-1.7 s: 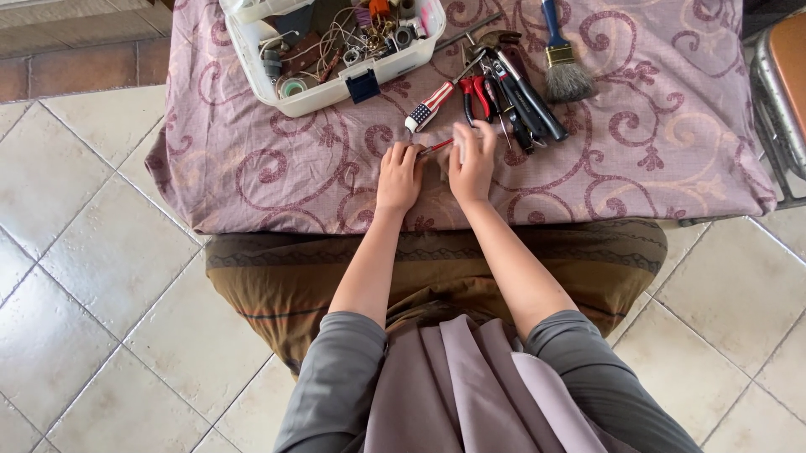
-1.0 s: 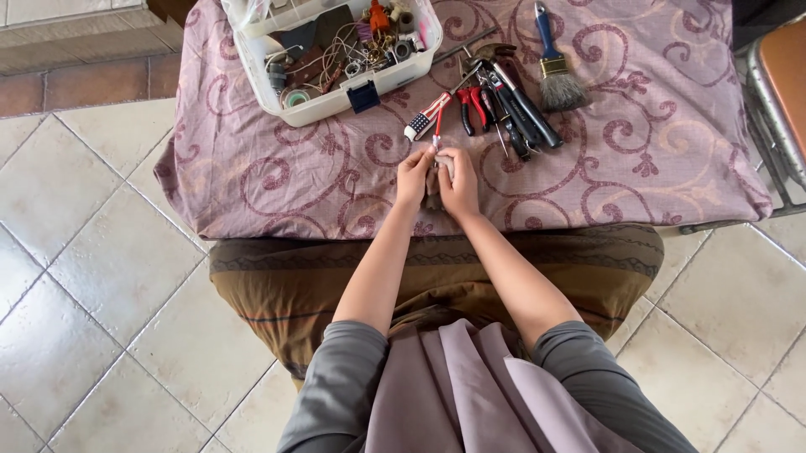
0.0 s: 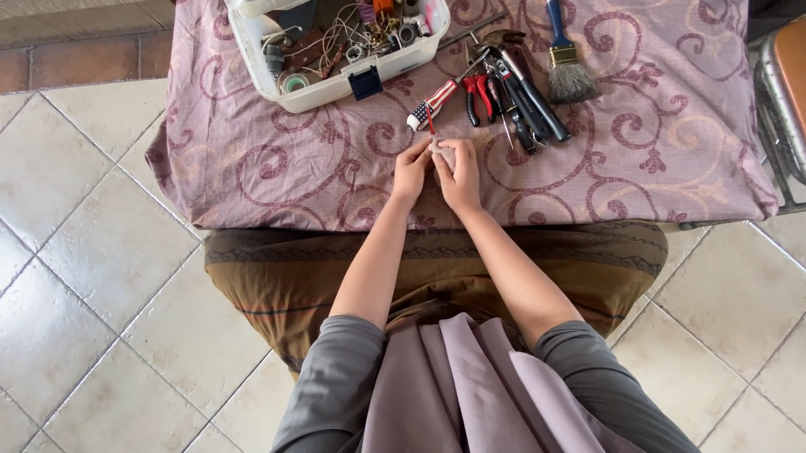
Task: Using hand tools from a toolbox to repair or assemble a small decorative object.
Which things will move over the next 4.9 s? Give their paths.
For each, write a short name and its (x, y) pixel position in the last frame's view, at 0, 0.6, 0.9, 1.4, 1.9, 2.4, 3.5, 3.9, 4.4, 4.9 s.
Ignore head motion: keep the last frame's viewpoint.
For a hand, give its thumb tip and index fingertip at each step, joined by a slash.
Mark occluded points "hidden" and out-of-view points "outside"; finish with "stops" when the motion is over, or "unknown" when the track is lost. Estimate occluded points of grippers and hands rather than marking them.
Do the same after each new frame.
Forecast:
small red tester screwdriver: (433, 136) (437, 135) (435, 137) (427, 134) (431, 134) (447, 138) (454, 146) (434, 139) (428, 136) (428, 136)
small pale pink wiping cloth: (445, 157) (450, 157) (447, 161) (441, 157) (446, 159) (454, 154) (462, 153) (447, 161) (440, 167) (441, 161)
left hand: (431, 147)/(435, 137) (437, 151)/(439, 137) (434, 148)/(436, 133) (423, 145)/(425, 131) (430, 148)/(428, 130) (441, 155)/(446, 143) (445, 163)/(450, 149) (432, 149)/(438, 139) (424, 143)/(428, 130) (422, 143)/(427, 132)
right hand: (436, 152)/(443, 144) (441, 151)/(446, 144) (443, 160)/(443, 151) (435, 154)/(436, 147) (440, 155)/(440, 145) (449, 149)/(452, 136) (463, 144)/(468, 132) (443, 158)/(446, 150) (434, 168)/(436, 159) (437, 163)/(436, 152)

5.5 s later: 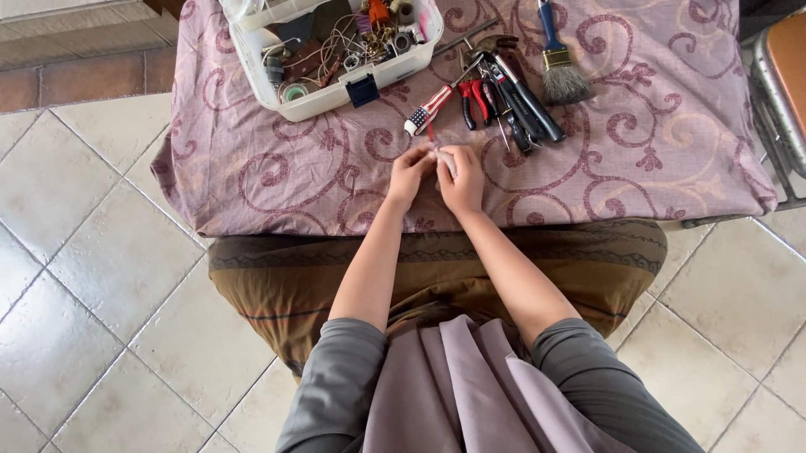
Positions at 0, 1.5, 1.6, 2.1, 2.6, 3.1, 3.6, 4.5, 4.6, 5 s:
right hand: (439, 158)/(442, 151) (444, 154)/(444, 142) (462, 149)/(464, 136) (452, 149)/(455, 140) (456, 152)/(459, 139) (442, 153)/(445, 143) (451, 152)/(453, 142) (451, 153)/(454, 141) (455, 154)/(458, 140) (445, 155)/(448, 143)

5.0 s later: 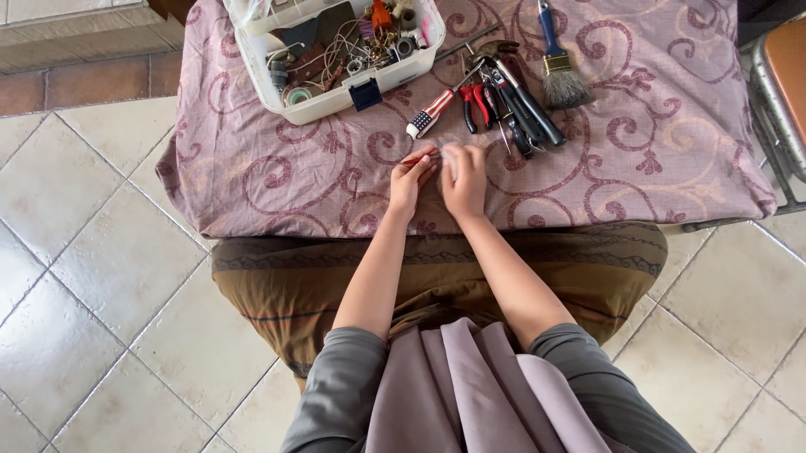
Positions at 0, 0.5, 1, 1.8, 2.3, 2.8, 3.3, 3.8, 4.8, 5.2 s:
right hand: (445, 157)/(447, 145) (437, 165)/(436, 151) (455, 155)/(458, 140) (441, 161)/(442, 150) (443, 160)/(446, 148) (451, 157)/(454, 139) (450, 158)/(456, 140) (434, 171)/(435, 151) (452, 156)/(453, 140) (443, 159)/(445, 145)

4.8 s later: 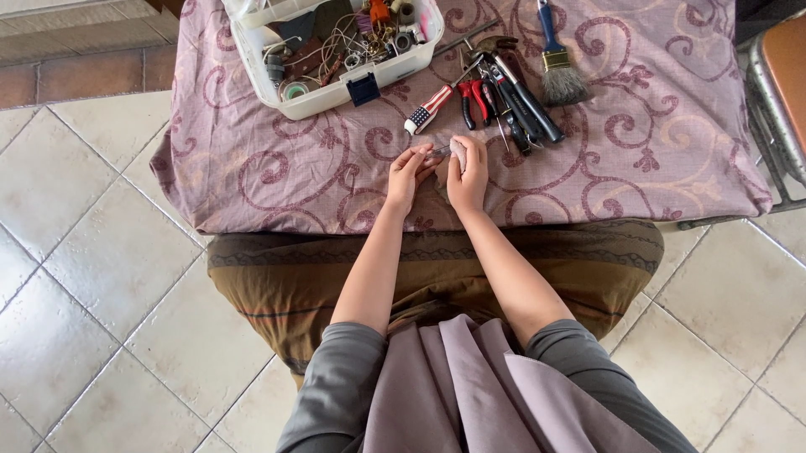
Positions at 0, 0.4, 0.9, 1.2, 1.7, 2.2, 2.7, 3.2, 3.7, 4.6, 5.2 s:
small pale pink wiping cloth: (456, 157) (448, 158) (448, 157) (455, 155) (457, 155) (455, 157) (457, 156) (438, 163) (450, 155) (455, 156) (443, 162)
right hand: (454, 152)/(456, 136) (446, 155)/(447, 141) (444, 153)/(446, 140) (453, 149)/(456, 135) (454, 149)/(457, 134) (454, 151)/(455, 137) (455, 147)/(457, 135) (432, 162)/(434, 145) (451, 152)/(452, 136) (454, 153)/(457, 137) (439, 163)/(439, 145)

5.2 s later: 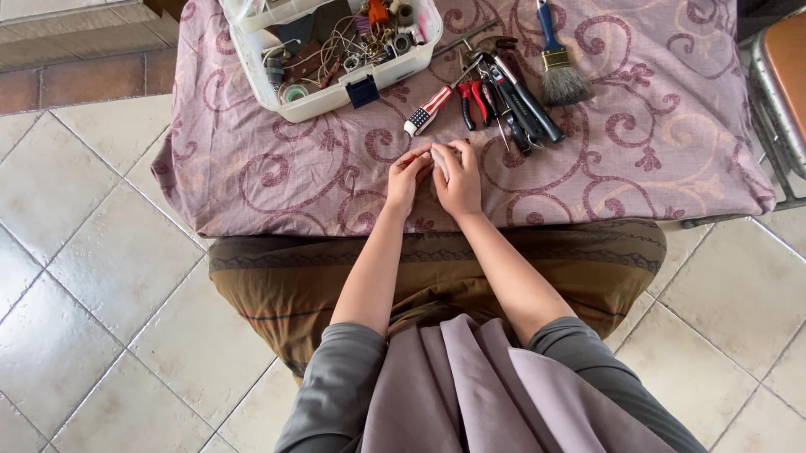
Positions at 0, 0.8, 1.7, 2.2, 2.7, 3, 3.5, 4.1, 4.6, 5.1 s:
small pale pink wiping cloth: (441, 162) (445, 158) (443, 161) (461, 155) (445, 160) (449, 156) (454, 157) (441, 160) (453, 157) (448, 160)
right hand: (437, 163)/(437, 145) (442, 158)/(442, 140) (441, 160)/(440, 143) (459, 154)/(463, 138) (439, 157)/(441, 145) (446, 154)/(448, 140) (451, 151)/(455, 138) (438, 161)/(438, 145) (451, 151)/(453, 137) (444, 156)/(446, 140)

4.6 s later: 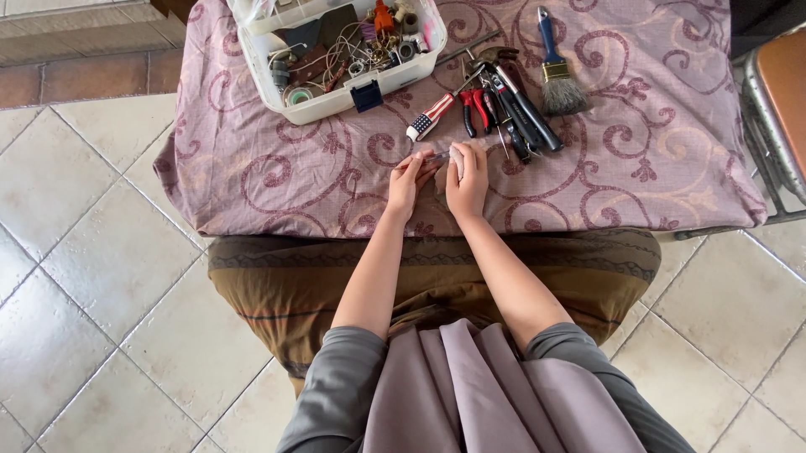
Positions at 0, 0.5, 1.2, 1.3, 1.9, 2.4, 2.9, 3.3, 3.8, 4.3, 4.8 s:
small red tester screwdriver: (429, 159) (428, 159) (425, 157) (418, 149) (445, 152) (417, 134) (359, 56) (361, 68) (354, 68) (360, 79) (360, 79)
small pale pink wiping cloth: (455, 164) (450, 166) (450, 166) (446, 172) (450, 159) (436, 139) (391, 60) (398, 74) (435, 66) (483, 166) (484, 169)
American flag patterned screwdriver: (438, 109) (438, 109) (438, 109) (438, 109) (438, 109) (438, 109) (438, 109) (438, 109) (438, 109) (450, 122) (437, 162)
left hand: (418, 153)/(431, 150) (421, 155)/(429, 147) (428, 160)/(431, 149) (420, 155)/(419, 149) (438, 163)/(448, 160) (408, 140)/(408, 128) (348, 71)/(347, 60) (349, 85)/(347, 76) (344, 67)/(348, 59) (441, 149)/(431, 125) (427, 167)/(416, 154)
right hand: (453, 157)/(455, 144) (446, 162)/(448, 147) (447, 160)/(450, 150) (439, 168)/(441, 157) (447, 152)/(448, 141) (427, 129)/(430, 116) (374, 54)/(380, 42) (382, 65)/(383, 60) (432, 42)/(435, 32) (479, 156)/(489, 138) (494, 158)/(503, 149)

